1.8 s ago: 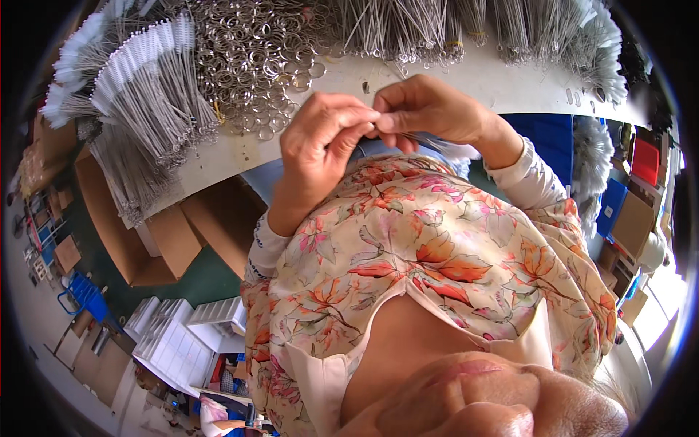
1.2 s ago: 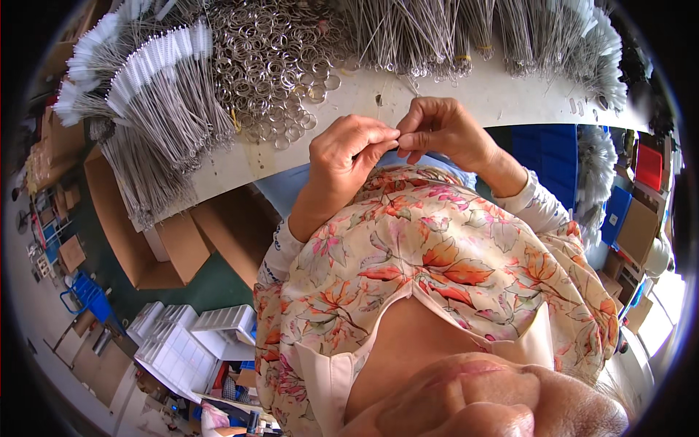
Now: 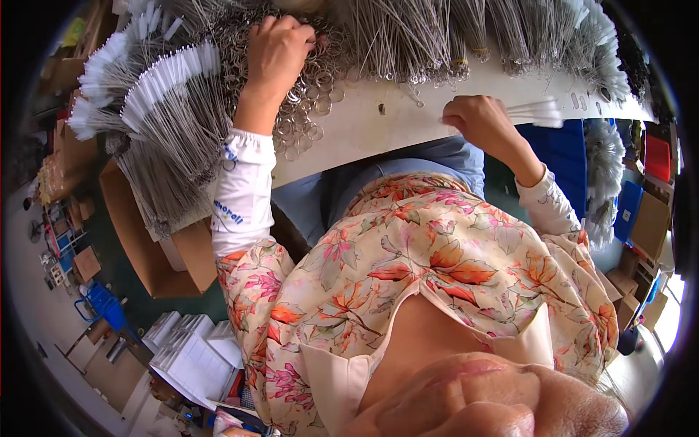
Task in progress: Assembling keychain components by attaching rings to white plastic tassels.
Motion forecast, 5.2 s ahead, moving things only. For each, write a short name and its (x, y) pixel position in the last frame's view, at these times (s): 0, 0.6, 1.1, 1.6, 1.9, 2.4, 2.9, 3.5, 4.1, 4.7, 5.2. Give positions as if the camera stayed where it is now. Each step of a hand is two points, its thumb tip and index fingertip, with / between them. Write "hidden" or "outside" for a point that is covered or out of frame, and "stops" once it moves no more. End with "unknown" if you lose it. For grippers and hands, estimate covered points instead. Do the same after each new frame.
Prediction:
bunch of white-tipped wire brushes: (516, 113) (409, 100) hidden hidden hidden (404, 108) stops
metal key ring: (313, 39) (326, 78) (306, 106) (325, 107) (329, 119) hidden hidden hidden hidden hidden hidden
white-tipped wire brush: hidden hidden hidden hidden hidden hidden (150, 148) (139, 176) (125, 219) (128, 164) (231, 131)
left hand: (311, 40)/(312, 32) (312, 77)/(314, 68) (304, 115)/(288, 86) (314, 114)/(315, 82) (303, 102)/(301, 71) (203, 84)/(197, 92) (169, 152)/(165, 161) (152, 183)/(155, 184) (130, 219)/(131, 207) (140, 176)/(163, 152) (342, 19)/(334, 6)
right hand: (450, 118)/(454, 118) (352, 108)/(349, 99) (352, 95)/(345, 96) (338, 103)/(336, 101) (341, 123)/(337, 118) (389, 13)/(387, 9) outside outside (609, 29)/(607, 29) unknown

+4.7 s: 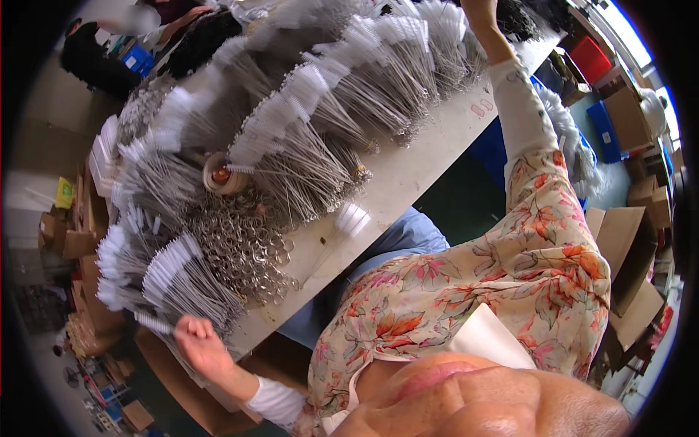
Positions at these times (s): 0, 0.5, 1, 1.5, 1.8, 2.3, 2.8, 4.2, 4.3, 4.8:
bunch of white-tipped wire brushes: (339, 234) (339, 234) (339, 234) (339, 234) (339, 234) (342, 232) (313, 249) (311, 267) (305, 272) (279, 269)
metal key ring: hidden hidden hidden hidden (297, 276) (286, 274) (275, 269) (267, 266) (269, 269) (260, 270)
white-tipped wire brush: (166, 329) (222, 302) hidden hidden hidden hidden hidden hidden hidden hidden
bunch of white-tipped wire brushes: hidden (248, 275) (327, 209) (363, 251) (459, 149) (309, 261) (288, 248) (275, 262) (274, 266) hidden
left hand: (177, 336)/(188, 319) (249, 215)/(240, 210) (261, 263)/(171, 220) (336, 271)/(322, 263) (298, 275)/(291, 277) (278, 274)/(276, 266) (278, 274)/(260, 260) (254, 261)/(261, 255) (256, 266)/(256, 259) (248, 270)/(253, 261)
right hand: outside (280, 214)/(261, 198) (296, 228)/(292, 230) (335, 258)/(342, 262) (407, 174)/(409, 170) (306, 265)/(303, 264) (285, 249)/(284, 252) (276, 263)/(279, 262) (275, 264)/(276, 264) (280, 274)/(280, 274)

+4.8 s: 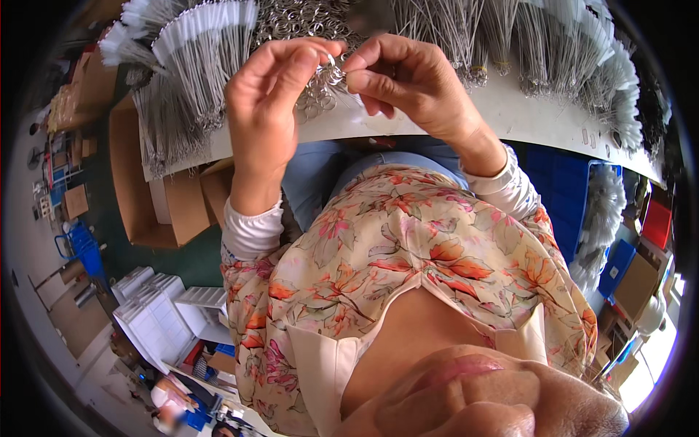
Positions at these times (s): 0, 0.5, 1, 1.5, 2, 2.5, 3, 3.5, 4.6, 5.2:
bunch of white-tipped wire brushes: (341, 85) (183, 255) (247, 187) hidden hidden hidden hidden hidden hidden hidden
metal key ring: (330, 64) (194, 206) hidden hidden hidden hidden hidden hidden hidden hidden
bunch of white-tipped wire brushes: hidden hidden hidden hidden hidden hidden outside hidden (114, 156) (140, 152)
left hand: (316, 53)/(330, 50) (182, 197)/(197, 192) (272, 162)/(271, 161) (167, 203)/(166, 197) outside/(168, 2) unknown
right hand: (350, 85)/(347, 87) (345, 125)/(344, 121) (358, 131)/(359, 130) (350, 142)/(349, 139) (413, 121)/(411, 117) (437, 63)/(434, 61) outside unknown

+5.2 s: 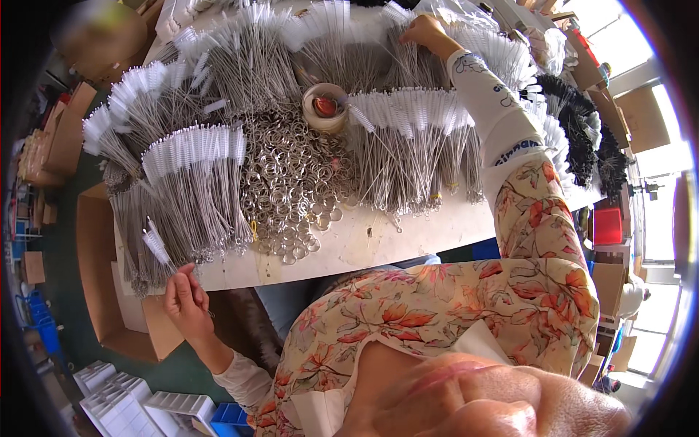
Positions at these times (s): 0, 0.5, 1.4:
bunch of white-tipped wire brushes: (162, 252) (210, 200) (491, 214)
left hand: (177, 273)/(190, 265) (209, 229)/(224, 216) (378, 256)/(381, 240)
right hand: (401, 37)/(412, 32) outside (439, 212)/(438, 216)

